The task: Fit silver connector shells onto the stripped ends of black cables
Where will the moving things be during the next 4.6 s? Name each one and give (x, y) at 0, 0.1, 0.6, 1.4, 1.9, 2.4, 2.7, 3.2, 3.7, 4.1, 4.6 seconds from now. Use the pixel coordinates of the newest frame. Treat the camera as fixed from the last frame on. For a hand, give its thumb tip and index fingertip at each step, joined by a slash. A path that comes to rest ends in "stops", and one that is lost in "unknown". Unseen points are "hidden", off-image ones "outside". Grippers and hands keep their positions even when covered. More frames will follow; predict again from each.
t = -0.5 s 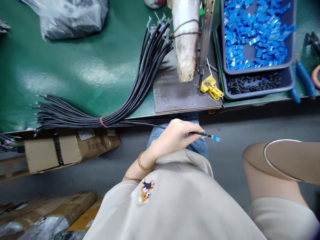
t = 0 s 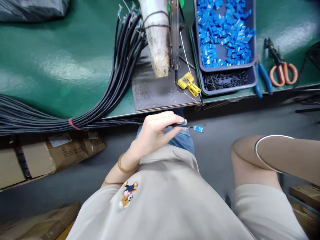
black cable: (138, 123) (137, 124) (122, 133) (134, 128) (135, 126) (135, 127) (134, 128) (134, 127) (135, 123) stops
blue connector: (198, 129) (203, 141) (175, 98) (190, 102) (184, 98) (181, 99) (181, 96) (183, 96) (183, 93) (181, 87) (180, 90)
thin silver solder wire: (185, 53) (185, 53) (185, 69) (184, 74) (187, 74) (185, 74) (185, 74) (184, 74) (184, 73) hidden hidden
left hand: (184, 131)/(187, 128) (182, 136)/(189, 137) (172, 112)/(171, 112) (182, 110)/(181, 117) (178, 106)/(178, 109) (176, 104)/(177, 107) (175, 103)/(175, 107) (178, 106)/(179, 104) (178, 97)/(179, 101) (177, 91)/(178, 95) (176, 92)/(177, 96)

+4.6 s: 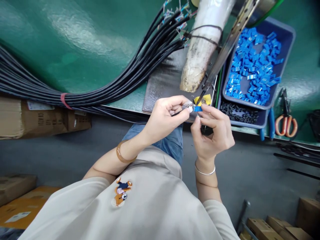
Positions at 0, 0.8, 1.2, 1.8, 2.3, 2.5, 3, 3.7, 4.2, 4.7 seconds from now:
blue connector: (198, 109) (197, 111) (198, 116) (197, 112) (198, 107) (199, 106) (197, 108) (198, 114) (198, 113) (198, 104)
thin silver solder wire: hidden (212, 91) (210, 89) (206, 87) (209, 97) (209, 95) (210, 95) hidden hidden hidden
left hand: (192, 109)/(191, 113) (192, 112)/(190, 116) (192, 119)/(186, 122) (192, 113)/(188, 118) (192, 109)/(189, 114) (191, 107)/(191, 112) (191, 109)/(189, 114) (193, 119)/(190, 122) (194, 117)/(189, 121) (191, 108)/(190, 112)
right hand: (196, 119)/(198, 120) (197, 121)/(197, 121) (201, 122)/(200, 116) (209, 122)/(215, 118) (198, 118)/(200, 117) (198, 116)/(200, 115) (196, 119)/(197, 120) (194, 126)/(192, 116) (199, 123)/(201, 123) (198, 116)/(198, 115)

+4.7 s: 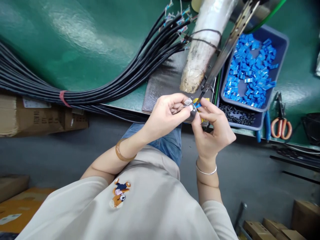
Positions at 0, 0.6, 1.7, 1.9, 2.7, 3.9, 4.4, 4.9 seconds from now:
blue connector: (197, 105) (197, 108) (199, 107) (197, 108) (197, 109) (196, 112) (190, 127) (190, 127)
thin silver solder wire: hidden hidden (211, 93) (211, 94) (211, 94) hidden (232, 81) (257, 104)
left hand: (191, 109)/(189, 113) (191, 111)/(189, 110) (192, 108)/(189, 113) (190, 109)/(187, 114) (189, 116)/(187, 116) (187, 117)/(186, 122) (164, 110)/(165, 110) unknown
right hand: (197, 117)/(197, 116) (197, 118)/(198, 118) (198, 116)/(199, 114) (196, 117)/(198, 117) (197, 118)/(198, 118) (200, 119)/(202, 120) (208, 122)/(209, 121) (293, 148)/(263, 139)

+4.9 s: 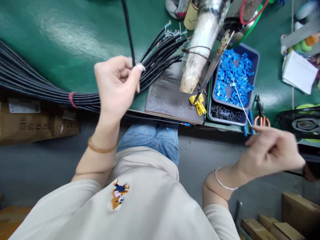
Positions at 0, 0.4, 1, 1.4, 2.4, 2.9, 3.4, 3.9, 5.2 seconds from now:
black cable: hidden (170, 140) (177, 121) (153, 118) (140, 122) (140, 122) (139, 122) (142, 120) (143, 121)
thin silver solder wire: (241, 101) (226, 78) (214, 100) (208, 100) hidden hidden hidden hidden hidden
right hand: (268, 132)/(248, 129) (224, 112)/(226, 112) (224, 120)/(229, 118) (213, 118)/(213, 117) (190, 120)/(191, 118) (190, 119)/(190, 120) (187, 124)/(186, 121) (199, 122)/(202, 116) (192, 125)/(193, 124)

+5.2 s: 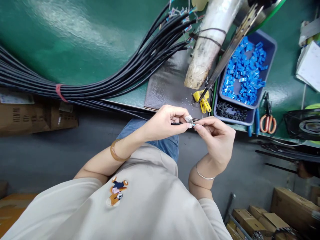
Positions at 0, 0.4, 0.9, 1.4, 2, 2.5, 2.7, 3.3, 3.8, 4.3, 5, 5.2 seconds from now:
black cable: (141, 118) (130, 115) (128, 128) (120, 125) (124, 114) (141, 132) (148, 139) (119, 124) (125, 124) (138, 122) (127, 124) (125, 121)
thin silver solder wire: hidden (222, 113) (249, 74) (246, 73) (242, 72) (243, 70) (240, 81) (236, 89) (236, 89) (236, 89) (233, 86) (264, 120)
left hand: (192, 127)/(188, 128) (185, 146)/(178, 149) (174, 134)/(170, 137) (176, 120)/(174, 116) (177, 158)/(179, 148) unknown
right hand: (195, 124)/(196, 124) (260, 135)/(254, 129) (246, 109)/(252, 111) (240, 87)/(247, 95) (260, 83)/(261, 81) (236, 109)/(242, 108) (244, 106)/(249, 104) unknown

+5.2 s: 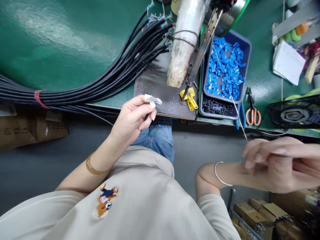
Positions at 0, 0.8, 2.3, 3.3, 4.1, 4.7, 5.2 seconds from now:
black cable: (109, 123) (121, 124) (122, 125) (116, 124) (118, 124) (121, 123) (126, 120)
thin silver solder wire: (236, 110) (213, 79) (197, 98) hidden hidden (212, 83) hidden
blue connector: hidden hidden hidden hidden hidden (229, 96) (186, 109)
left hand: (157, 108)/(155, 105) (175, 114)/(174, 116) (170, 127)/(173, 120) (173, 119)/(173, 118) (175, 111)/(172, 109) (178, 109)/(171, 112) (181, 110)/(177, 111)
right hand: (261, 141)/(253, 135) (222, 102)/(222, 101) (181, 123)/(180, 116) (176, 120)/(177, 122) (221, 86)/(225, 87) (235, 90)/(240, 92) (187, 116)/(189, 115)

